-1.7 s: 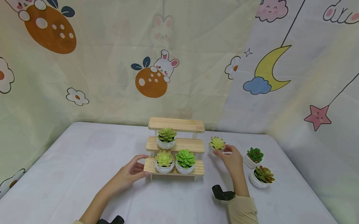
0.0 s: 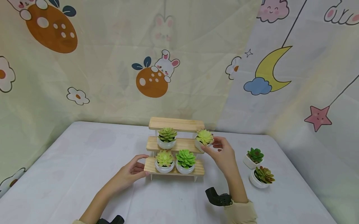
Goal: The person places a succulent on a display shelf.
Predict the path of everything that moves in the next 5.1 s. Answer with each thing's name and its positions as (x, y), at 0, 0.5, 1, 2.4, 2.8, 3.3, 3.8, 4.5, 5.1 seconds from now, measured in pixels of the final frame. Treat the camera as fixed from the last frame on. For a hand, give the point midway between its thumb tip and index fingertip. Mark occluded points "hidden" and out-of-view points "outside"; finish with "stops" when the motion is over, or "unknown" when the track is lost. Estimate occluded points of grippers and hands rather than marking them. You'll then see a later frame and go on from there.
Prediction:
pale green succulent in square white pot: (204, 140) (196, 138) (194, 138) (188, 138) stops
right hand: (208, 142) (202, 142) (200, 142) (189, 147) (192, 146) (191, 146) (193, 146) (196, 145) (232, 142)

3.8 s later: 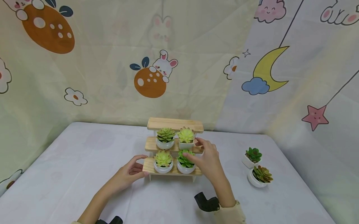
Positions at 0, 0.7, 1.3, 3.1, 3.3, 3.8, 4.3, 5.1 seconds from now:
reddish-green succulent in round white pot: (260, 177) (260, 177) (260, 177) (256, 174) (255, 174) (250, 172) (246, 169) (226, 161)
right hand: (191, 146) (195, 145) (230, 142) (259, 177) (257, 177) (254, 175) (250, 172) (227, 163)

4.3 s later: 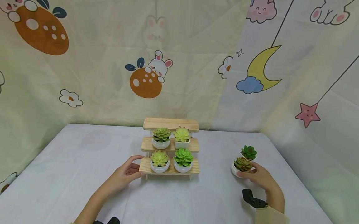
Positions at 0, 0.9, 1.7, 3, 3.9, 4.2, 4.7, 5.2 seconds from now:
reddish-green succulent in round white pot: (241, 167) (221, 159) (215, 144) (198, 120) (183, 116) (176, 115) (164, 116) (164, 117)
right hand: (245, 170) (223, 161) (216, 147) (200, 122) (185, 117) (177, 118) (165, 117) (164, 118)

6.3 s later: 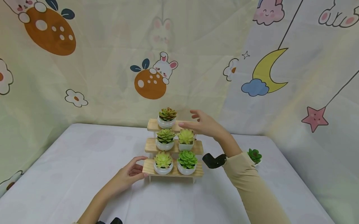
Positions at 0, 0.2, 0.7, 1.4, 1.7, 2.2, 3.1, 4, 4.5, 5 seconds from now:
dark green succulent in square white pot: (254, 158) (254, 158) (254, 158) (254, 158) (254, 158) (254, 158) (252, 159) (252, 158) (250, 158) (247, 153)
right hand: (186, 117) (197, 118) (231, 125) (267, 142) (271, 148) (265, 156) (259, 163) (258, 163) (257, 161) (254, 156)

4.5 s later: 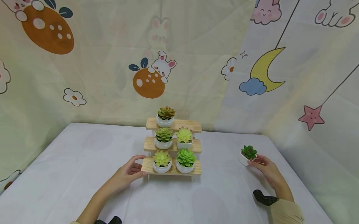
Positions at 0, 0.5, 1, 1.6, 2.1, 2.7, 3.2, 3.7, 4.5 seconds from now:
dark green succulent in square white pot: (248, 156) (245, 151) (237, 140) (220, 125) (203, 119) (196, 118) (193, 117) (190, 116) (185, 116)
right hand: (254, 160) (252, 155) (244, 144) (226, 128) (209, 122) (201, 119) (199, 117) (195, 116) (191, 115)

